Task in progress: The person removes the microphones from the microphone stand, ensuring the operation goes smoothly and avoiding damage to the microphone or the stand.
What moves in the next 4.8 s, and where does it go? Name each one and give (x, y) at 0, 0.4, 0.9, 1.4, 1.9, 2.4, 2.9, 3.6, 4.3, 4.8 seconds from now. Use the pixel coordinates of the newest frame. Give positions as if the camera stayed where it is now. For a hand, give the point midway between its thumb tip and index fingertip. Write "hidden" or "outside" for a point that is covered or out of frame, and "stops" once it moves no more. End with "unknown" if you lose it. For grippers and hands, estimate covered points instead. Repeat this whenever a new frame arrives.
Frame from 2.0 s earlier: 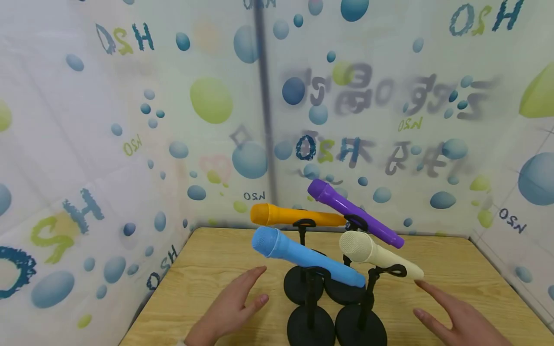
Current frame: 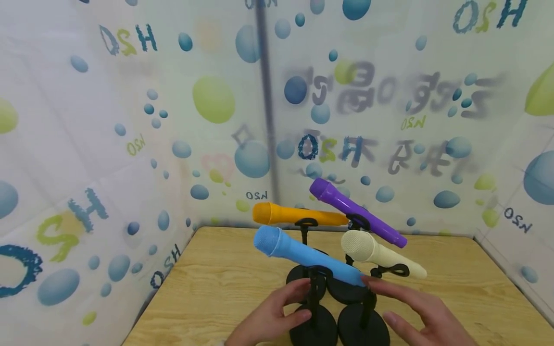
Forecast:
blue microphone: (309, 257) (309, 257) (309, 257) (311, 264) (315, 272) (317, 280) (321, 285) (318, 284) (311, 280) (307, 279)
black microphone stand: (313, 309) (313, 309) (313, 311) (315, 317) (318, 325) (321, 330) stops
left hand: (307, 294) (315, 298) (316, 301) (318, 309) (320, 317) (324, 325) (326, 332) stops
right hand: (370, 296) (356, 286) (346, 282) (340, 281) (328, 276) (312, 278) (304, 280) (301, 281) (293, 276) (289, 275)

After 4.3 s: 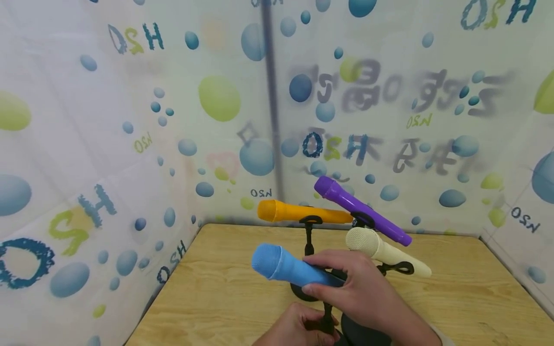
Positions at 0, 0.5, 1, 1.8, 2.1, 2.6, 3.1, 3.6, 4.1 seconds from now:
blue microphone: (315, 277) (312, 276) (305, 273) (301, 271) (300, 269) (299, 267) (297, 264) (296, 261) (291, 258)
right hand: (297, 272) (294, 271) (288, 269) (284, 269) (285, 267) (287, 265) (287, 263) (287, 262) (284, 260)

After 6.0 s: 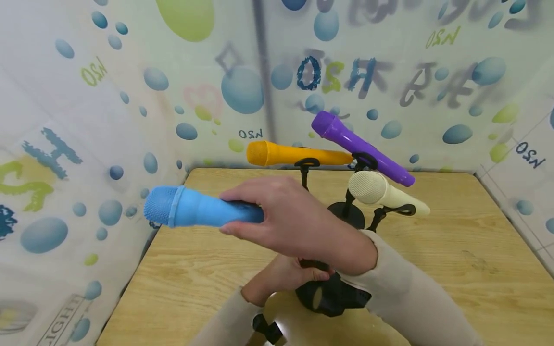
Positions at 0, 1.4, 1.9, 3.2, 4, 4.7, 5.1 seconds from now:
blue microphone: (222, 212) (309, 221) (340, 230) (415, 254) (435, 269) (439, 273) (443, 274)
right hand: (218, 217) (299, 222) (332, 231) (400, 251) (420, 264) (425, 263) (426, 259)

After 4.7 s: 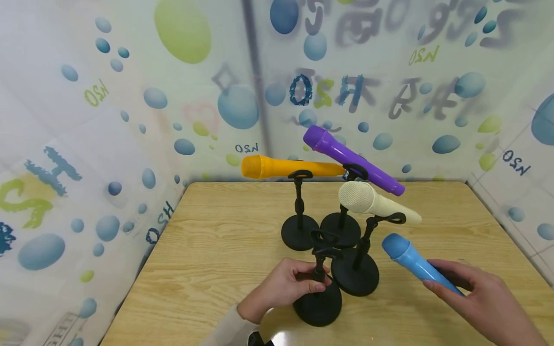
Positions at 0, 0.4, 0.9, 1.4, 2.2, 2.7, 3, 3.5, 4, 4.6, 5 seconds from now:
blue microphone: (433, 280) (437, 281) (437, 278) (432, 277) (426, 275) stops
right hand: (419, 270) (420, 266) (421, 259) (416, 257) (416, 256) (415, 257) (412, 263) (413, 263) (417, 252) (390, 255) (374, 263)

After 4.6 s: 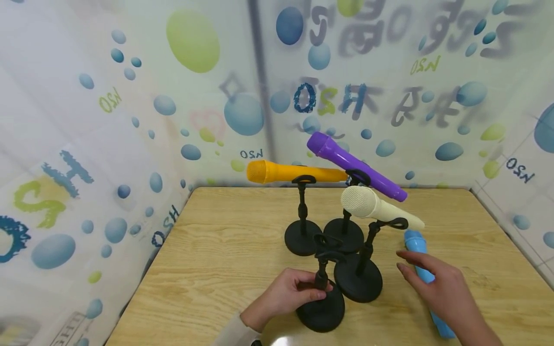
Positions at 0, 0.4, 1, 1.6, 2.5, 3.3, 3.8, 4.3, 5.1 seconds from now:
right hand: (394, 260) (377, 267) (353, 270) (329, 271) (314, 276) (311, 277) (312, 278) (313, 276) (316, 273)

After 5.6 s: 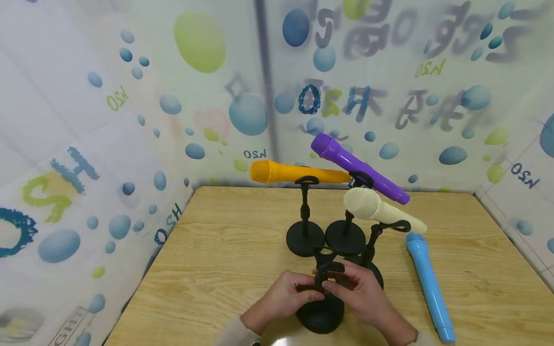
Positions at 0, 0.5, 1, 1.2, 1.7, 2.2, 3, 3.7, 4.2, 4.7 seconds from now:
black microphone stand: (321, 285) (321, 285) (319, 284) (315, 280) (298, 272) (277, 262) (249, 240) (238, 225) (232, 217) (228, 212)
left hand: (322, 294) (322, 294) (321, 294) (317, 291) (301, 281) (281, 270) (252, 248) (240, 232) (233, 224) (230, 221)
right hand: (317, 276) (317, 277) (321, 273) (320, 271) (309, 265) (297, 260) (279, 251) (268, 237) (269, 232) (284, 234)

